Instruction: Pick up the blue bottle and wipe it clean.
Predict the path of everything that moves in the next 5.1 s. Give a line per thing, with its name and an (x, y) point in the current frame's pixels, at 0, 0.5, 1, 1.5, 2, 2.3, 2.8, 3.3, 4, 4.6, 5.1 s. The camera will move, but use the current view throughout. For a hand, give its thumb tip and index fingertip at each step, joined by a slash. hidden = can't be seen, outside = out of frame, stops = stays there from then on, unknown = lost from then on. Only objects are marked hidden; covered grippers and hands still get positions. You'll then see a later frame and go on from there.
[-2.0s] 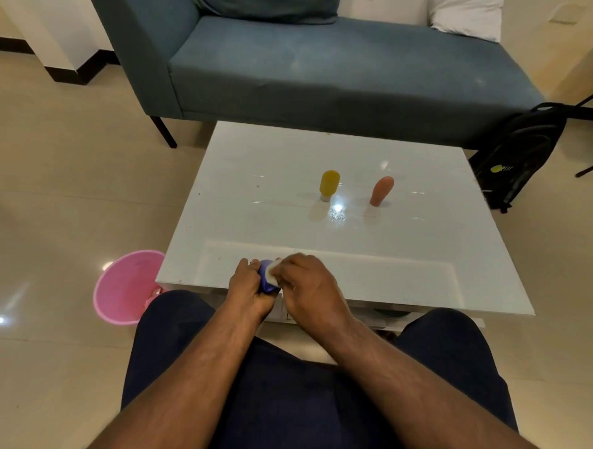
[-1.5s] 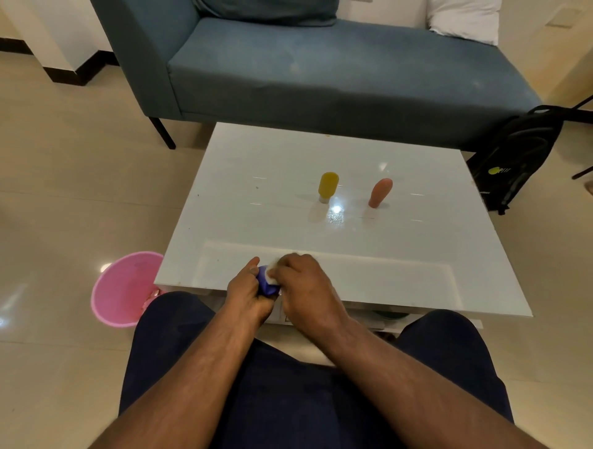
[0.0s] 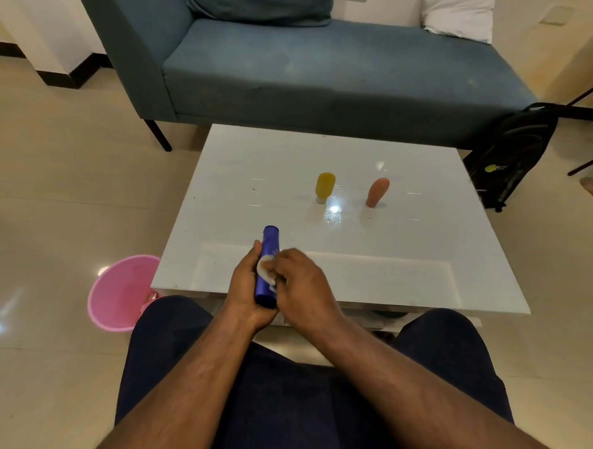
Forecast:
blue bottle: (268, 266) (274, 261) (274, 263) (271, 262) (286, 266) (289, 263) (290, 265) (291, 265) (275, 262) (265, 262) (268, 262)
small white wipe: (264, 269) (267, 272) (282, 276) (282, 273) (292, 238) (293, 246) (291, 238) (291, 244) (280, 268) (269, 278) (274, 272)
left hand: (267, 243)/(291, 253) (269, 243)/(294, 257) (264, 243)/(289, 251) (261, 243)/(284, 249) (276, 249)/(297, 260) (279, 248)/(302, 258) (270, 246)/(301, 259) (277, 244)/(295, 253) (263, 245)/(292, 258) (263, 250)/(283, 257) (264, 250)/(283, 253)
right hand: (270, 269)/(264, 271) (271, 283)/(264, 278) (286, 282)/(282, 271) (290, 278)/(282, 269) (297, 236)/(295, 233) (298, 244)/(297, 237) (292, 244)/(291, 231) (302, 248)/(294, 238) (285, 271)/(278, 266) (275, 286)/(268, 281) (283, 279)/(276, 272)

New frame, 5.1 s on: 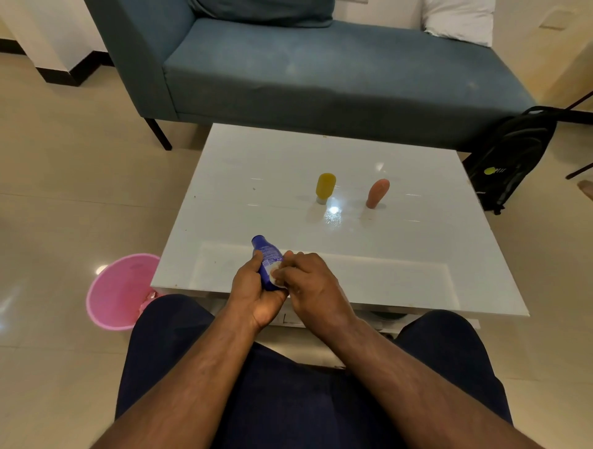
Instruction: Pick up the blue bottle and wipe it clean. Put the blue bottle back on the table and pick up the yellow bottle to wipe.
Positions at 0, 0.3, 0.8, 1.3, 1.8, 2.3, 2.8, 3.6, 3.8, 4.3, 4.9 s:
blue bottle: (269, 262) (269, 255) (275, 258) (281, 258) (282, 252) (287, 258) (300, 260) (277, 185) (277, 180) stops
small white wipe: (275, 272) (286, 273) (279, 269) (284, 257) (277, 273) (299, 258) (323, 263) (336, 247) stops
left hand: (265, 250)/(283, 253) (271, 244)/(284, 248) (274, 241)/(286, 247) (278, 243)/(288, 242) (275, 243)/(300, 257) (286, 248)/(296, 252) (299, 253)/(300, 254) (274, 194)/(273, 182) (274, 189)/(273, 177) stops
right hand: (284, 278)/(277, 272) (286, 268)/(282, 261) (282, 263)/(280, 261) (288, 252)/(287, 252) (282, 272)/(276, 271) (306, 258)/(301, 258) (325, 257)/(321, 253) (340, 247)/(337, 239) stops

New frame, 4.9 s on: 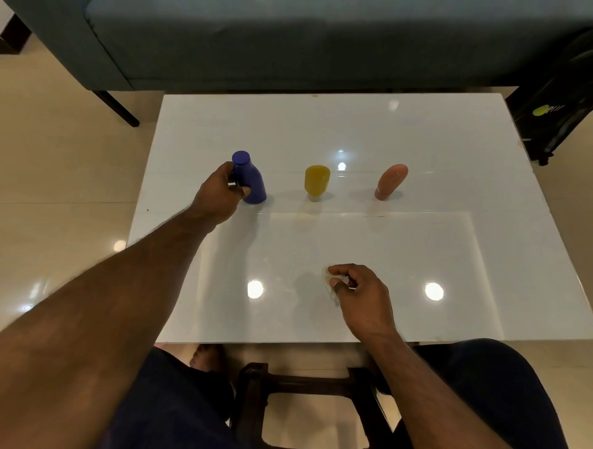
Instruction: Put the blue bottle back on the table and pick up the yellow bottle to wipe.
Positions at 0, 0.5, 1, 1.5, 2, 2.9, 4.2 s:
yellow bottle with white cap: (317, 181) (317, 181) (317, 181) (316, 182) (313, 251) (290, 379) (287, 386)
small white wipe: (332, 282) (331, 281) (334, 279) (334, 275) (349, 269) (315, 343) (296, 341)
left hand: (244, 192)/(242, 172) (232, 223)/(229, 210) (310, 214)/(295, 189) (319, 198)/(309, 178) (317, 276)/(315, 258) (270, 353)/(312, 363) (247, 352)/(309, 339)
right hand: (336, 280)/(331, 268) (337, 279)/(331, 268) (339, 278)/(336, 267) (341, 275)/(338, 264) (353, 267)/(355, 253) (327, 338)/(311, 325) (300, 363)/(295, 330)

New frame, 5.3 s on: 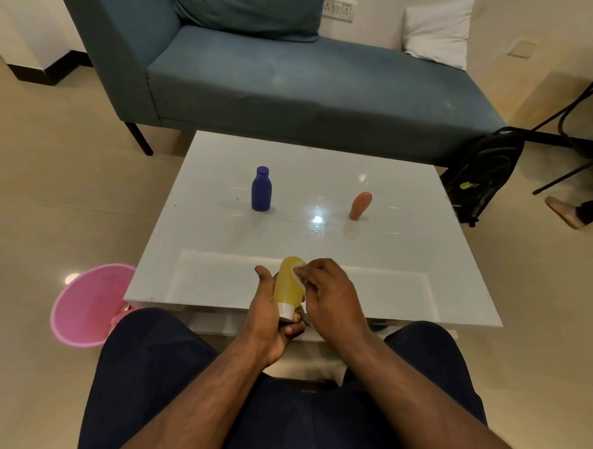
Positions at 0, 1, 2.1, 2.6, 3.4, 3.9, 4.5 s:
small white wipe: (297, 275) (283, 277) (282, 282) (282, 287) (281, 299) (297, 268) (287, 279)
left hand: (263, 265)/(303, 276) (267, 265)/(306, 279) (266, 266)/(309, 283) (263, 264)/(308, 274) (274, 264)/(311, 284) (277, 268)/(301, 286) (269, 265)/(304, 283)
right hand: (307, 281)/(297, 266) (291, 298)/(282, 271) (285, 313)/(275, 281) (287, 309)/(281, 277) (291, 304)/(280, 286) (303, 272)/(294, 263) (294, 283)/(285, 273)

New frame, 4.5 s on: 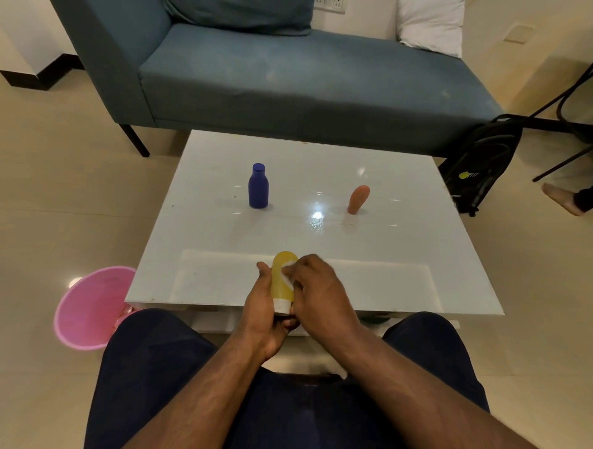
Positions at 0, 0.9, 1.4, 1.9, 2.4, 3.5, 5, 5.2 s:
yellow bottle with white cap: (283, 280) (276, 276) (277, 278) (281, 281) (285, 288) (278, 289) (276, 281) (270, 280)
small white wipe: (286, 275) (274, 304) (282, 277) (286, 269) (286, 259) (279, 270) (282, 274) (275, 290)
left hand: (268, 262)/(303, 278) (259, 262)/(294, 273) (264, 263)/(289, 270) (272, 264)/(284, 253) (277, 262)/(297, 265) (273, 262)/(297, 270) (262, 260)/(287, 270) (255, 262)/(281, 270)
right hand: (293, 279)/(284, 269) (288, 311)/(272, 303) (289, 282)/(279, 277) (296, 268)/(286, 261) (298, 265)/(288, 259) (287, 286)/(277, 270) (291, 279)/(280, 273) (285, 302)/(272, 292)

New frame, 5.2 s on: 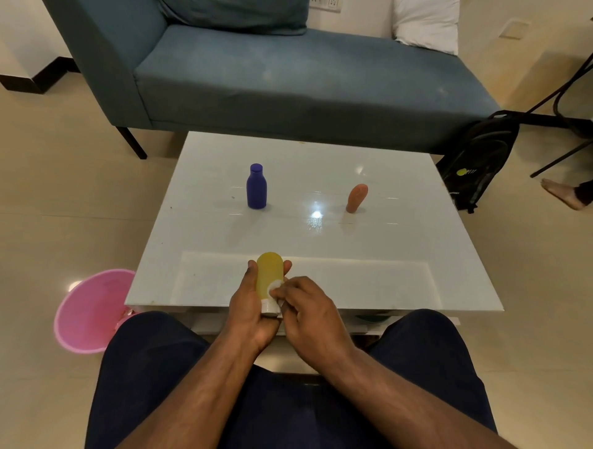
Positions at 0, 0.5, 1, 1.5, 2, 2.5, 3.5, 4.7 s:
yellow bottle with white cap: (270, 280) (278, 289) (282, 291) (283, 294) (273, 314) (288, 297) (277, 292) (271, 291)
small white wipe: (274, 291) (283, 260) (292, 262) (287, 258) (263, 288) (293, 271) (284, 276) (287, 301)
left hand: (255, 263)/(281, 271) (271, 263)/(289, 268) (252, 259)/(287, 273) (246, 261)/(291, 280) (245, 261)/(290, 287) (284, 268)/(294, 277) (274, 269)/(288, 271) (256, 263)/(272, 257)
right hand: (285, 302)/(272, 292) (291, 278)/(282, 266) (298, 267)/(288, 252) (292, 285)/(280, 266) (279, 311)/(267, 299) (304, 268)/(292, 263) (291, 276)/(283, 269) (294, 303)/(278, 285)

